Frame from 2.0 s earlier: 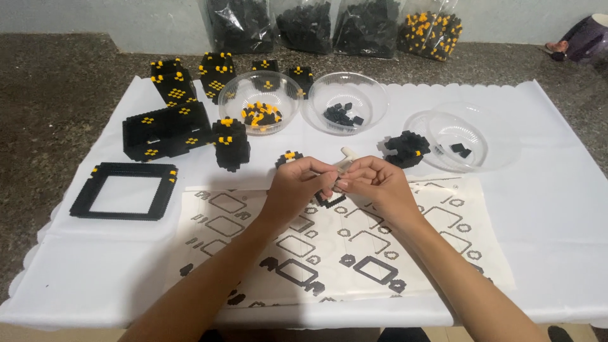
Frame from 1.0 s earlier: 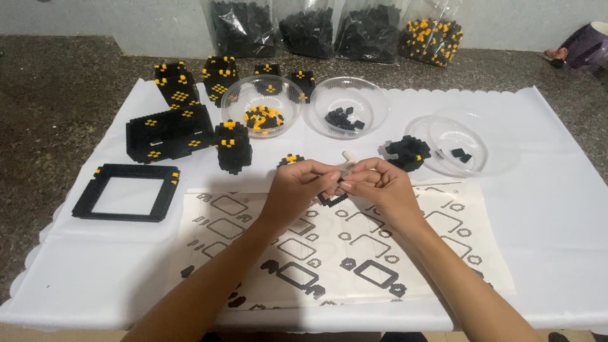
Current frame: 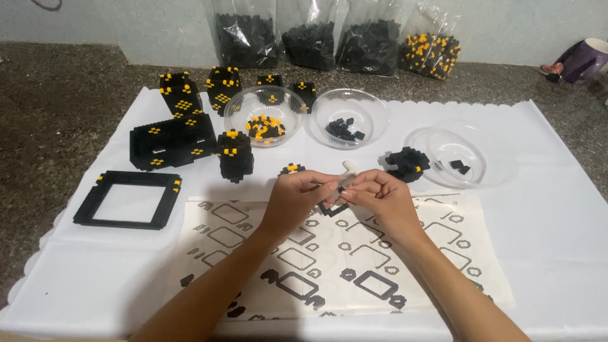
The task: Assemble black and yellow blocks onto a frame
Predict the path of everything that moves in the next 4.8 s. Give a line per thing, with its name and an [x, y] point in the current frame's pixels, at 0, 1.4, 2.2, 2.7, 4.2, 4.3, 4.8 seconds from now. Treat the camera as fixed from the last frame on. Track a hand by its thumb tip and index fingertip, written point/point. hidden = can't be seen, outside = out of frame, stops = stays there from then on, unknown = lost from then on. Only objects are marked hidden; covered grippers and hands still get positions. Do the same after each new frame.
small black block frame: [333, 202] [334, 202] [334, 202] [336, 208] [338, 228] stops
small white hammer: [348, 171] [348, 171] [348, 171] [348, 171] [347, 218] stops
left hand: [334, 185]/[337, 180] [336, 184]/[340, 180] [336, 185]/[339, 181] [335, 193]/[339, 188] [317, 231]/[319, 222] [319, 229]/[321, 216] [314, 236]/[320, 217]
right hand: [343, 195]/[350, 184] [340, 196]/[345, 185] [339, 196]/[344, 183] [345, 208]/[343, 195] [352, 226]/[345, 203] stops

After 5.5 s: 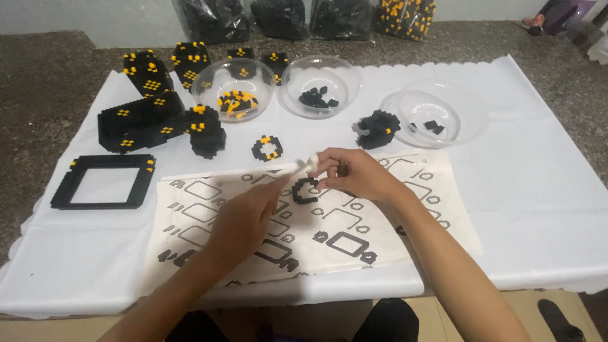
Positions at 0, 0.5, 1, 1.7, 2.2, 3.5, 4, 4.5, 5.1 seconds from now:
small black block frame: [305, 191] [304, 193] [305, 194] [304, 195] [303, 194] [290, 151] [294, 163] [306, 167] [312, 160]
small white hammer: [300, 172] [302, 180] [304, 178] [303, 183] [293, 144] [294, 167] stops
left hand: [277, 198]/[286, 178] [276, 202]/[289, 185] [277, 201]/[290, 181] [275, 203]/[289, 184] [272, 154]/[279, 143] [280, 152]/[278, 148] [290, 157]/[288, 163] [299, 169]/[300, 165] [296, 163]/[299, 160]
right hand: [316, 189]/[309, 172] [316, 188]/[308, 169] [314, 191]/[308, 170] [317, 190]/[309, 169] [312, 192]/[305, 172] [356, 120]/[355, 121] [362, 119]/[360, 121] [319, 169]/[316, 152] [329, 159]/[326, 147]

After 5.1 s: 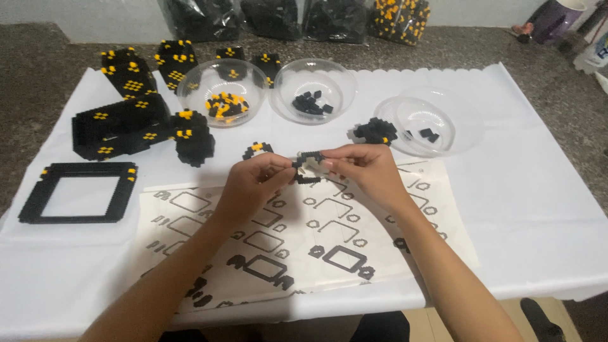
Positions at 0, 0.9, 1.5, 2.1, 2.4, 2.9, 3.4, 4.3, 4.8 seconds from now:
small black block frame: [309, 167] [260, 161] [262, 164] [265, 164] [266, 163] [268, 164] stops
left hand: [292, 171]/[295, 167] [252, 161]/[250, 157] [252, 162]/[255, 162] [254, 162]/[256, 164] [257, 163]/[256, 164] [256, 164]/[257, 166] [260, 165]/[259, 167] stops
right hand: [326, 167]/[323, 154] [243, 110]/[243, 113] [227, 103]/[217, 110] [249, 92]/[233, 104] [238, 97]/[225, 105] [222, 94]/[225, 101] [235, 109]/[223, 108] [219, 90]/[215, 91] [220, 77]/[218, 86]

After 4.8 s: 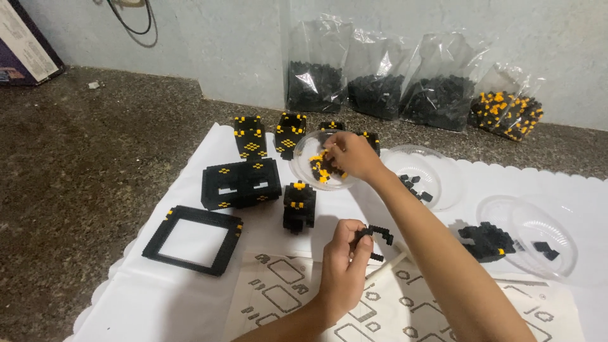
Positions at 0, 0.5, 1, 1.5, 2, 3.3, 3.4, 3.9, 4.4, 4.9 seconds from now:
small black block frame: [373, 241] [375, 242] [379, 245] [376, 250] [384, 253] [391, 261] [392, 261] [391, 260] [395, 270] [411, 281]
small yellow block: hidden hidden hidden [418, 255] [410, 254] [403, 253] [403, 253] [403, 253] [407, 271] [416, 276]
clear bowl of yellow and black blocks: [330, 160] [330, 160] [343, 185] [352, 187] stops
left hand: [365, 239]/[364, 237] [367, 239]/[366, 236] [372, 242]/[371, 238] [382, 250]/[382, 239] [391, 253]/[392, 239] [396, 253]/[395, 243] [397, 252]/[394, 242] [398, 251]/[395, 244] [400, 265]/[400, 249] [400, 259]/[400, 247]
right hand: [330, 144]/[325, 151] [334, 174]/[324, 176] [356, 188]/[347, 185] [424, 251]/[411, 252] [416, 251]/[406, 247] [406, 264]/[401, 247] [406, 264]/[402, 246] [407, 263]/[402, 245] [411, 266]/[404, 254] [425, 277]/[415, 271]

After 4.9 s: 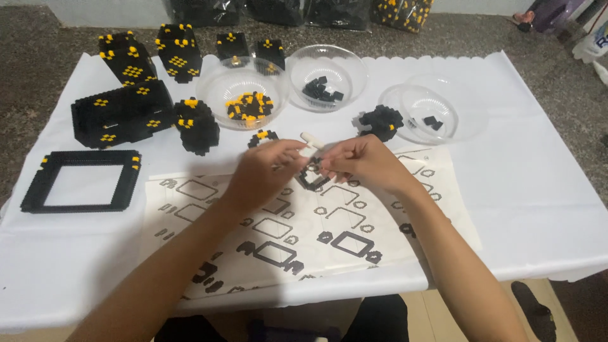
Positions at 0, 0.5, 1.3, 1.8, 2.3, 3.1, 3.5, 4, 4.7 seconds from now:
small white hammer: [307, 145] [300, 146] [295, 143] [316, 161] [317, 158] [316, 159] [320, 155] [316, 160] [322, 165]
left hand: [302, 156]/[303, 146] [283, 154]/[281, 146] [277, 150]/[278, 148] [287, 166]/[290, 169] [285, 161]/[290, 165] [283, 162]/[285, 171] [287, 156]/[284, 172] [285, 166]/[285, 178] [289, 165]/[289, 178]
right hand: [325, 167]/[318, 165] [326, 172]/[320, 163] [331, 178]/[323, 155] [331, 177]/[326, 145] [330, 178]/[326, 146] [330, 177]/[325, 147] [330, 177]/[325, 146] [329, 177]/[325, 144] [329, 177]/[322, 148]

